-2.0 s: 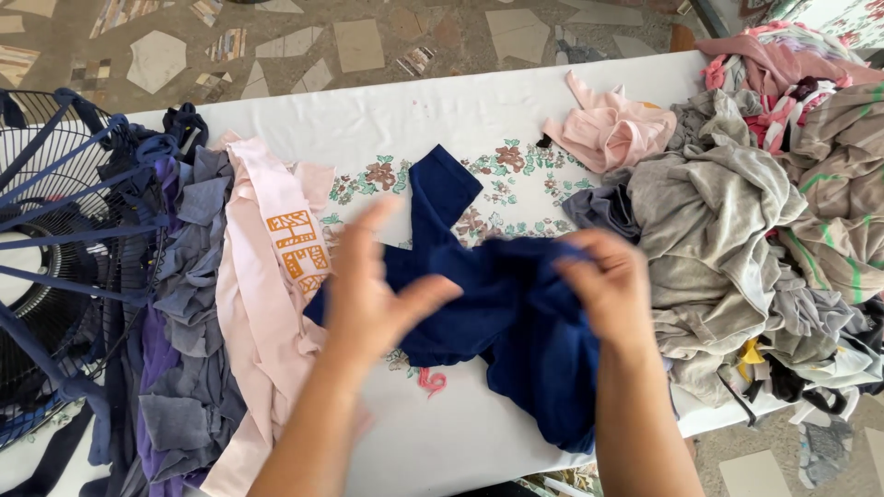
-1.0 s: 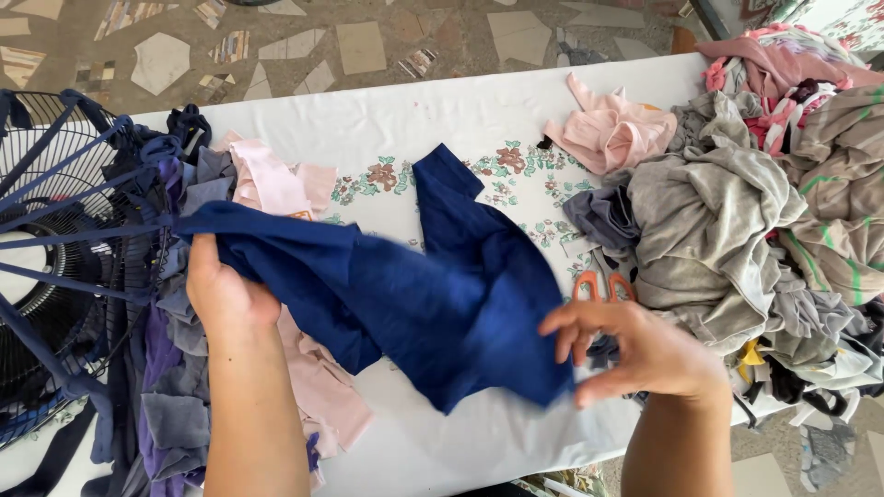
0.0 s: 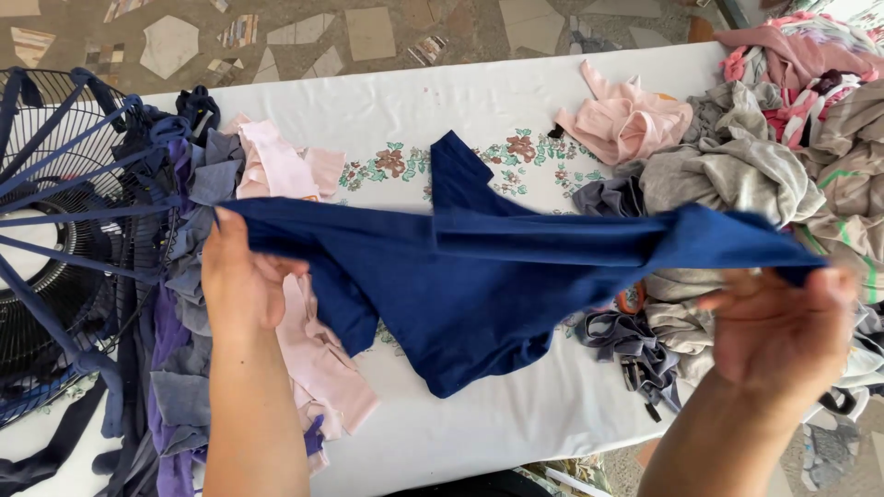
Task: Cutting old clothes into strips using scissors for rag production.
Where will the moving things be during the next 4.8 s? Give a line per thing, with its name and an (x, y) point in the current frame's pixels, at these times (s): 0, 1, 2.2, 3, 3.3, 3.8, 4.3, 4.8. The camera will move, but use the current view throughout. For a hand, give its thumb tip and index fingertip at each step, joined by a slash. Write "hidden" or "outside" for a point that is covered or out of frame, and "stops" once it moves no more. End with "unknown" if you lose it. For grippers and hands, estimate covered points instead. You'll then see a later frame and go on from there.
navy blue long-sleeved shirt: (470, 276) (499, 226) (489, 236) (464, 255) (464, 258) (464, 266) (466, 254) (464, 256)
left hand: (232, 209)/(255, 205) (387, 234)/(375, 246) (311, 166)/(314, 123) (298, 219)/(302, 174) (334, 241)/(315, 193) (333, 293)/(335, 287) (302, 236)/(295, 223) (311, 289)/(323, 245)
right hand: (817, 283)/(781, 270) (596, 256)/(598, 293) (690, 195)/(653, 144) (602, 257)/(601, 271) (605, 256)/(612, 253) (599, 321)/(618, 312) (666, 234)/(672, 231) (640, 262)/(640, 250)

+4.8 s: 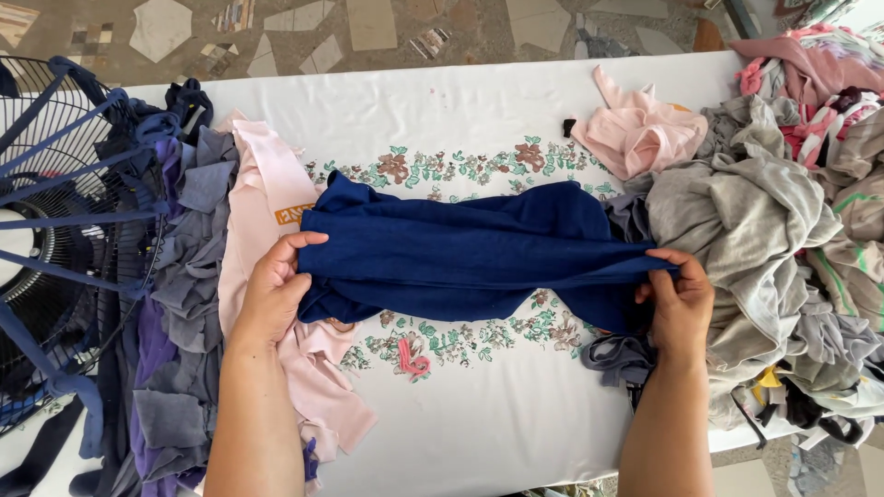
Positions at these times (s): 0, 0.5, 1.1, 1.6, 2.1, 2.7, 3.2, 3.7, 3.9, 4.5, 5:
navy blue long-sleeved shirt: (470, 255) (466, 259) (469, 262) (463, 264) (461, 263) (468, 261) (461, 261) (453, 251) (457, 252) (459, 257) (451, 297)
left hand: (309, 284)/(323, 239) (269, 253)/(269, 247) (318, 249)/(320, 248) (269, 240)/(273, 240) (288, 248)/(289, 236) (330, 273)/(321, 252) (294, 241)/(286, 235) (298, 235)/(281, 205) (302, 237)/(279, 203) (290, 238)/(296, 239) (282, 328)/(300, 336)
right hand: (648, 268)/(650, 256) (709, 271)/(686, 274) (638, 261)/(635, 248) (671, 242)/(652, 245) (648, 247)/(645, 238) (637, 249)/(636, 244) (658, 238)/(659, 227) (628, 234)/(636, 207) (635, 234)/(632, 232) (654, 239)/(646, 220) (669, 322)/(659, 307)

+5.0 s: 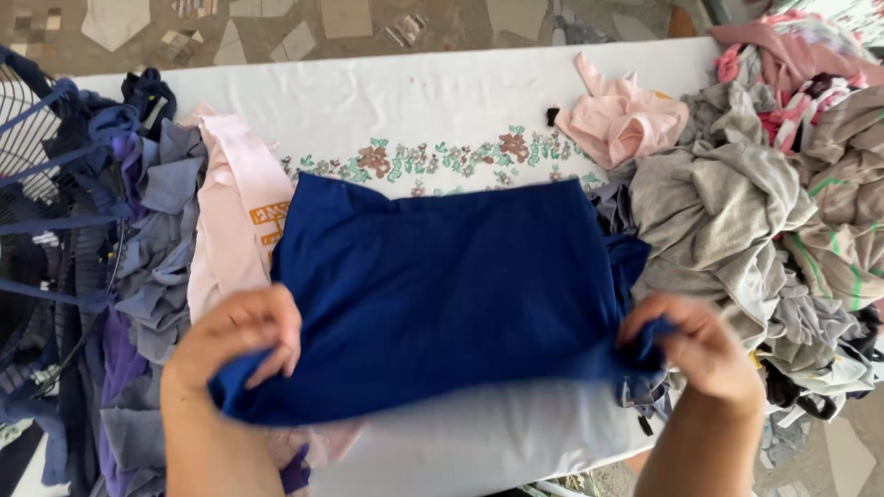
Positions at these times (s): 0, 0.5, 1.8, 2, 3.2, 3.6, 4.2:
navy blue long-sleeved shirt: (445, 297) (460, 337) (457, 358) (457, 359) (456, 359) (453, 362) (461, 354)
left hand: (267, 332)/(285, 339) (332, 232)/(296, 188) (317, 234)/(313, 234) (323, 230)/(317, 233) (483, 340)/(490, 309) (498, 349)/(484, 268) (566, 294)/(550, 265)
right hand: (664, 321)/(654, 306) (596, 243)/(622, 216) (640, 256)/(648, 256) (633, 260)/(643, 260) (591, 262)/(601, 262) (589, 263)/(597, 262) (599, 263)/(608, 263)

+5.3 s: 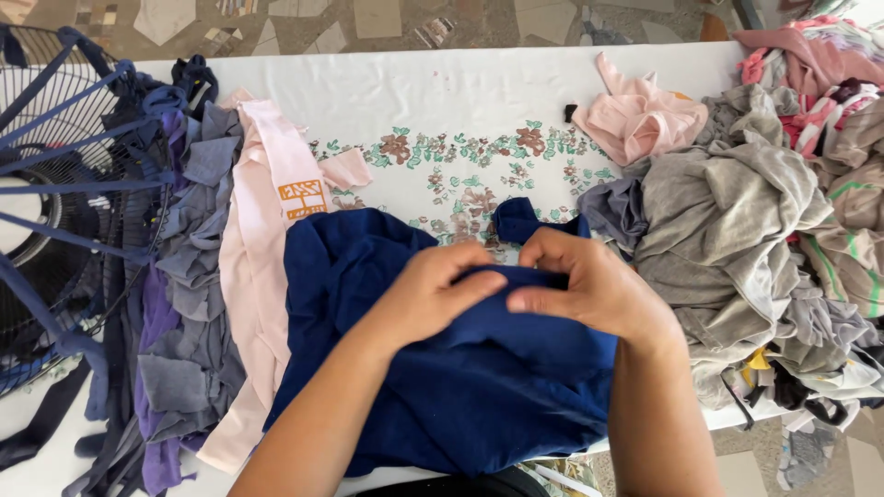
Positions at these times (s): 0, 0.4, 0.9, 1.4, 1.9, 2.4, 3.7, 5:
navy blue long-sleeved shirt: (449, 345) (447, 343) (442, 341) (443, 341) (450, 341) (438, 345) (447, 298) (466, 272)
left hand: (504, 289)/(486, 282) (303, 239)/(304, 246) (292, 232)/(291, 248) (295, 237)/(295, 251) (323, 231)/(321, 239) (364, 221)/(363, 217) (243, 159)/(244, 136) (280, 180)/(270, 176)
right hand: (515, 290)/(524, 278) (609, 301)/(618, 291) (653, 250)/(651, 239) (661, 238)/(655, 236) (701, 234)/(696, 236) (425, 329)/(422, 296) (666, 232)/(659, 235) (487, 288)/(488, 290)

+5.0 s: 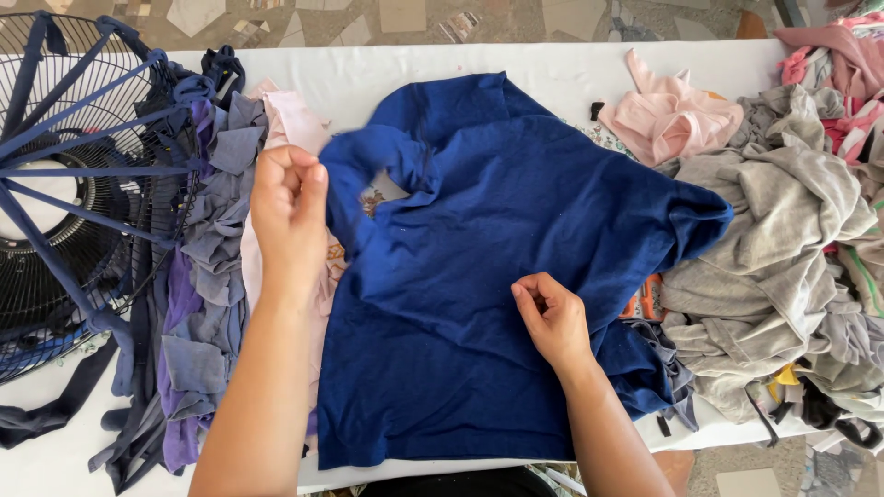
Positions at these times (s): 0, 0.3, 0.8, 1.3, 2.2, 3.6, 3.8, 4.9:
navy blue long-sleeved shirt: (497, 269) (512, 277) (514, 281) (516, 280) (513, 285) (502, 253) stops
left hand: (320, 167)/(310, 162) (442, 293)/(452, 279) (448, 367)/(440, 351) (392, 287)/(384, 274) (353, 263)/(354, 241) (447, 398)/(444, 386) (452, 366)/(449, 359) (450, 325)/(435, 335)
right hand: (517, 287)/(517, 288) (514, 292)/(516, 293) (461, 317)/(493, 324) (602, 228)/(589, 240) (560, 241)/(559, 247) (525, 387)/(527, 377) (531, 354)/(532, 350) (520, 327)/(523, 339)

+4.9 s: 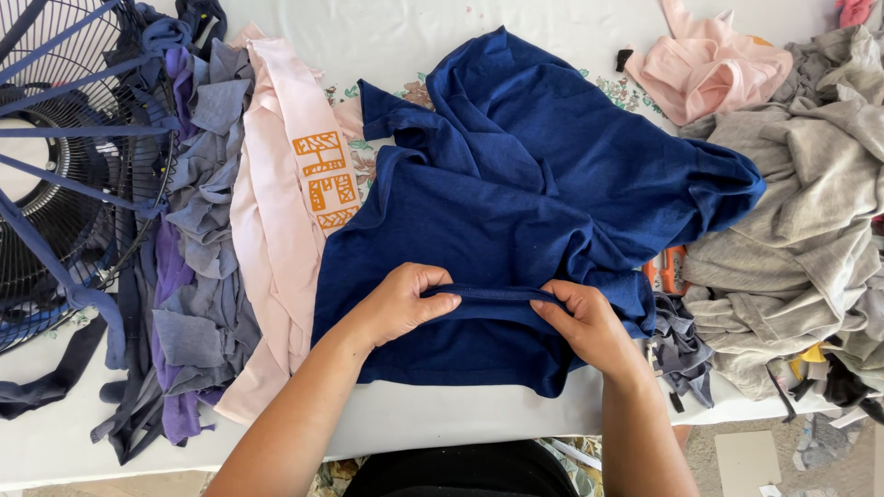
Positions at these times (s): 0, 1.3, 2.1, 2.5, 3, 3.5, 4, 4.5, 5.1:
navy blue long-sleeved shirt: (518, 228) (521, 244) (531, 287) (524, 286) (509, 308) (520, 302) (536, 130) (634, 160) (521, 170)
left hand: (458, 303)/(443, 312) (422, 187)/(413, 174) (463, 177)/(448, 157) (367, 130)/(388, 109) (394, 136)/(402, 140) (536, 201)/(531, 165) (544, 153)/(541, 64) (519, 265)/(429, 134) (505, 257)/(497, 182)
right hand: (533, 305)/(536, 318) (651, 237)/(670, 263) (593, 253)/(617, 213) (760, 242)/(729, 241) (594, 321)/(551, 267) (623, 239)/(570, 188) (412, 186)/(446, 131) (749, 119)/(704, 70) (501, 226)/(510, 187)

